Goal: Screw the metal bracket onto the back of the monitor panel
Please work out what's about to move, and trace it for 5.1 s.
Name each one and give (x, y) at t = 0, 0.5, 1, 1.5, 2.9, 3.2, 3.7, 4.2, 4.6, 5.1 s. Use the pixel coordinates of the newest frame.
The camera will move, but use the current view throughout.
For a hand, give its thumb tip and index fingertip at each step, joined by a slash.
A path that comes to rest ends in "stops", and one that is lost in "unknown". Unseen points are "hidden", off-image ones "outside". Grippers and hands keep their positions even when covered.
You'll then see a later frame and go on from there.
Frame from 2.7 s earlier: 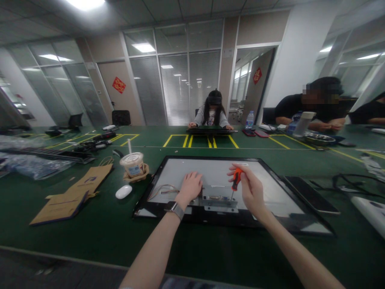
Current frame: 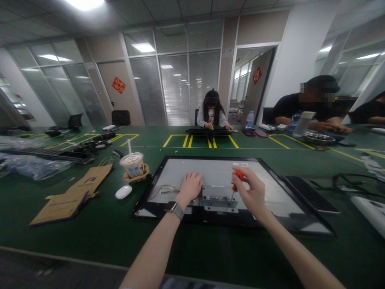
right hand: (234, 176)/(231, 170) (237, 176)/(232, 170) (238, 177)/(231, 169) (233, 177)/(231, 172) (240, 177)/(234, 172) (234, 177)/(231, 170) (242, 175)/(237, 169) (232, 177)/(231, 172) (240, 176)/(232, 167) (232, 176)/(233, 171)

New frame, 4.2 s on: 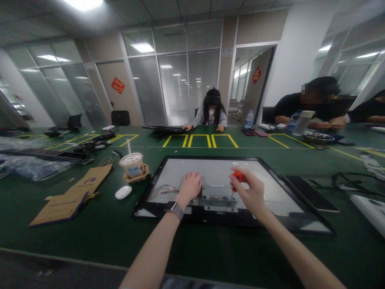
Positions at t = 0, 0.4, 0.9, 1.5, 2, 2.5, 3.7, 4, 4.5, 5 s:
right hand: (231, 176)/(230, 172) (239, 176)/(232, 166) (232, 175)/(232, 171) (241, 176)/(235, 168) (236, 175)/(233, 173) (243, 175)/(235, 174) (245, 176)/(236, 173) (240, 176)/(235, 174) (237, 176)/(231, 171) (235, 175)/(232, 171)

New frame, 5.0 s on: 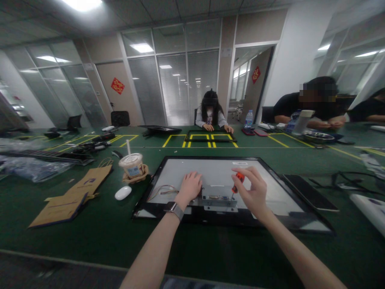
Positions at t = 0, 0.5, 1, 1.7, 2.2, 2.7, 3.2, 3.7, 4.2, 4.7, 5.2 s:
right hand: (234, 175)/(231, 171) (236, 175)/(231, 171) (238, 176)/(231, 170) (233, 176)/(232, 173) (234, 178)/(231, 174) (244, 175)/(235, 171) (239, 177)/(232, 172) (241, 177)/(233, 171) (236, 178)/(232, 173) stops

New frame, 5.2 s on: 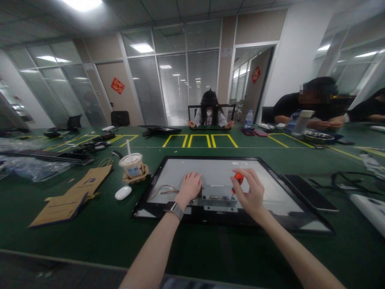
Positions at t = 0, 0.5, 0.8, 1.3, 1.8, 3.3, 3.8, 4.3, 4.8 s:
right hand: (234, 177)/(232, 172) (238, 177)/(232, 173) (237, 177)/(234, 173) (236, 180)/(233, 177) (243, 176)/(236, 170) (240, 176)/(233, 170) (242, 175)/(233, 168) (242, 175)/(233, 170) (237, 177)/(231, 172)

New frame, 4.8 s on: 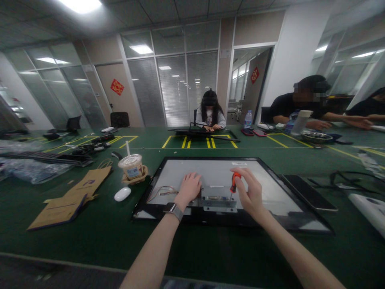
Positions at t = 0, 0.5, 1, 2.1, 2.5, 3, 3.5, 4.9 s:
orange and black screwdriver: (233, 186) (233, 186) (234, 185) (235, 185) (234, 184) (232, 184) (233, 185) (222, 185)
right hand: (236, 177)/(230, 172) (232, 177)/(229, 173) (239, 176)/(231, 173) (238, 175)/(232, 168) (233, 175)/(232, 168) (234, 176)/(229, 168) (238, 177)/(231, 171) (226, 182)/(227, 170)

